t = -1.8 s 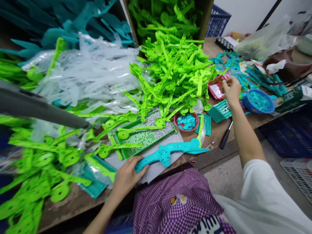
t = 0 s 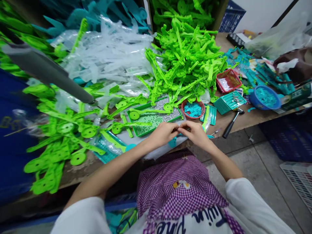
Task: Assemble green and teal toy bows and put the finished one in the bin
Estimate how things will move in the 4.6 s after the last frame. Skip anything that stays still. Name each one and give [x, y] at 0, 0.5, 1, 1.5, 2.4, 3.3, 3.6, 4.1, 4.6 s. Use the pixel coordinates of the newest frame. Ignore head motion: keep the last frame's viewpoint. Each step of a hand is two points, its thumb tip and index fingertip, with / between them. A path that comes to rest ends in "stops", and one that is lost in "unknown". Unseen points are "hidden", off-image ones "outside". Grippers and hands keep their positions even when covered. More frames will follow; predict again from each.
teal and green toy bow: [173, 140] [171, 136] [172, 136] [172, 136] [170, 136] [165, 124] [169, 121] [168, 119] [167, 119]
left hand: [179, 132]/[180, 134] [157, 146]/[157, 136] [154, 146]/[153, 137] [153, 146]/[153, 138] [132, 162]/[133, 150] [126, 143]/[131, 135] [124, 136]/[129, 130] [121, 131]/[125, 128] [95, 141]/[91, 133]
right hand: [177, 130]/[178, 131] [189, 126]/[190, 129] [189, 127]/[189, 131] [188, 128]/[189, 131] [172, 148]/[171, 144] [170, 126]/[166, 118] [203, 114]/[199, 107] [214, 109]/[211, 101] [216, 105]/[213, 102]

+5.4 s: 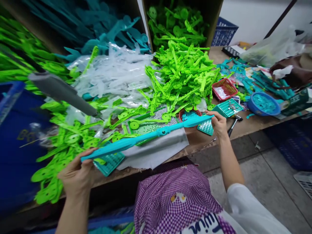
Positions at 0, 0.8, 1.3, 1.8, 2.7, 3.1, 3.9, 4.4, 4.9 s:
teal and green toy bow: [163, 132] [172, 146] [171, 148] [173, 151] [176, 150] [173, 144] [172, 143] [174, 145] [171, 143]
left hand: [94, 157]/[93, 152] [118, 163]/[120, 171] [121, 169]/[123, 165] [123, 177]/[113, 171] [129, 166]/[117, 159] [130, 161]/[118, 154] [141, 165]/[142, 172] [160, 162]/[158, 169] [193, 139]/[191, 132]
right hand: [212, 118]/[208, 115] [207, 141]/[208, 141] [206, 141]/[207, 142] [210, 143]/[213, 139] [214, 135]/[213, 135] [207, 130]/[208, 130] [202, 130]/[203, 138] [214, 149]/[205, 145] [223, 137]/[216, 134]

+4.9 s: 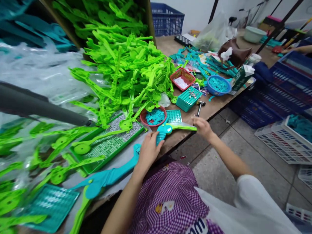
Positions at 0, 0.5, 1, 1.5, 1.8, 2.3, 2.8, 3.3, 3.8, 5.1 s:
small black-handled hammer: [198, 112] [198, 114] [211, 123] [180, 116] [184, 117] [185, 144] [195, 139] [201, 143] [201, 136] [177, 149]
left hand: [162, 139]/[159, 132] [163, 143]/[160, 132] [163, 149]/[161, 137] [163, 146]/[160, 134] [163, 144]/[160, 133] [163, 145]/[160, 133] [164, 145]/[161, 134] [164, 144]/[160, 133] [161, 135]/[159, 132] [144, 173]/[138, 159]
right hand: [191, 126]/[185, 126] [197, 112]/[200, 111] [208, 120]/[207, 117] [177, 115]/[176, 115] [183, 118]/[180, 115] [187, 147]/[182, 137] [192, 145]/[189, 135] [201, 144]/[199, 136] [200, 134]/[200, 124] [180, 153]/[178, 142]

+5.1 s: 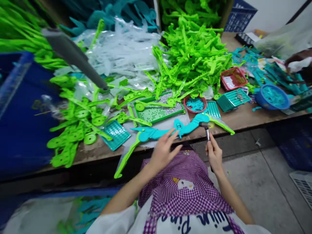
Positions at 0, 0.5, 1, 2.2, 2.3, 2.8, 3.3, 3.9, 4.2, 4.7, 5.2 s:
teal and green toy bow: [179, 127] [178, 130] [177, 130] [180, 134] [181, 135] [183, 136] [181, 136] [180, 131] [182, 128] [184, 133] [182, 135]
small black-handled hammer: [208, 138] [162, 143] [163, 139] [149, 149] [149, 148] [153, 145] [148, 148] [184, 116] [182, 116] [159, 145] [161, 145]
left hand: [177, 142]/[175, 130] [122, 164]/[126, 167] [122, 163]/[127, 165] [123, 160]/[124, 163] [122, 161]/[124, 162] [124, 158]/[125, 160] [123, 158]/[123, 161] [105, 163]/[104, 158] [105, 159]/[104, 154] [130, 161]/[126, 159] [133, 157]/[142, 158]
right hand: [208, 142]/[208, 133] [165, 147]/[156, 140] [162, 146]/[153, 138] [151, 154]/[142, 148] [151, 152]/[140, 146] [153, 150]/[143, 144] [151, 154]/[142, 149] [181, 118]/[182, 116] [180, 119]/[180, 117] [163, 148]/[154, 142] [163, 149]/[156, 143]

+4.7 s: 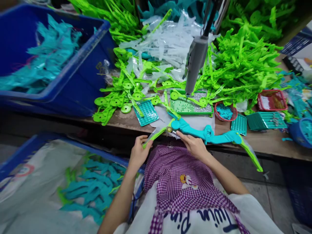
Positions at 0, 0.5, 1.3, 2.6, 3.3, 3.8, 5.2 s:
teal and green toy bow: [208, 135] [208, 136] [208, 134] [212, 126] stops
small black-handled hammer: [180, 136] [176, 139] [179, 141] [256, 120] stops
left hand: [154, 139]/[149, 136] [159, 137]/[162, 142] [160, 136]/[161, 141] [135, 126]/[146, 122] [209, 129]/[211, 123] [208, 129]/[209, 123] [200, 134]/[204, 129]
right hand: [184, 140]/[177, 132] [184, 141]/[178, 133] [184, 142]/[179, 134] [210, 129]/[210, 122] [221, 135]/[224, 128] [219, 128]/[215, 123] [272, 127]/[261, 128]

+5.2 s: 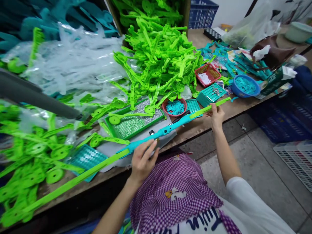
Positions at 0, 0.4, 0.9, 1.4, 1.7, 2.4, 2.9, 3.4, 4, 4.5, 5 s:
teal and green toy bow: [165, 131] [166, 134] [167, 143] [165, 144] [165, 143] [167, 146] [162, 142] [161, 139] [162, 150] [162, 153] [160, 153]
small black-handled hammer: [171, 124] [171, 124] [171, 124] [173, 122] [197, 117] [227, 146] [240, 122] [233, 124] [219, 147] [217, 142] [232, 121]
left hand: [157, 149]/[158, 142] [168, 144]/[165, 127] [164, 151]/[174, 137] [164, 153]/[172, 139] [165, 151]/[171, 138] [163, 154]/[174, 141] [160, 147]/[169, 132] [158, 143]/[168, 129] [157, 155]/[169, 143] [158, 159]/[169, 146] [157, 158]/[165, 140]
right hand: [214, 102]/[211, 105] [217, 107]/[212, 108] [192, 131]/[191, 133] [168, 126]/[167, 122] [194, 122]/[190, 122] [214, 146]/[212, 136] [232, 121]/[230, 117] [222, 117]/[220, 114] [212, 150]/[211, 140] [209, 145]/[205, 135] [224, 121]/[222, 113]

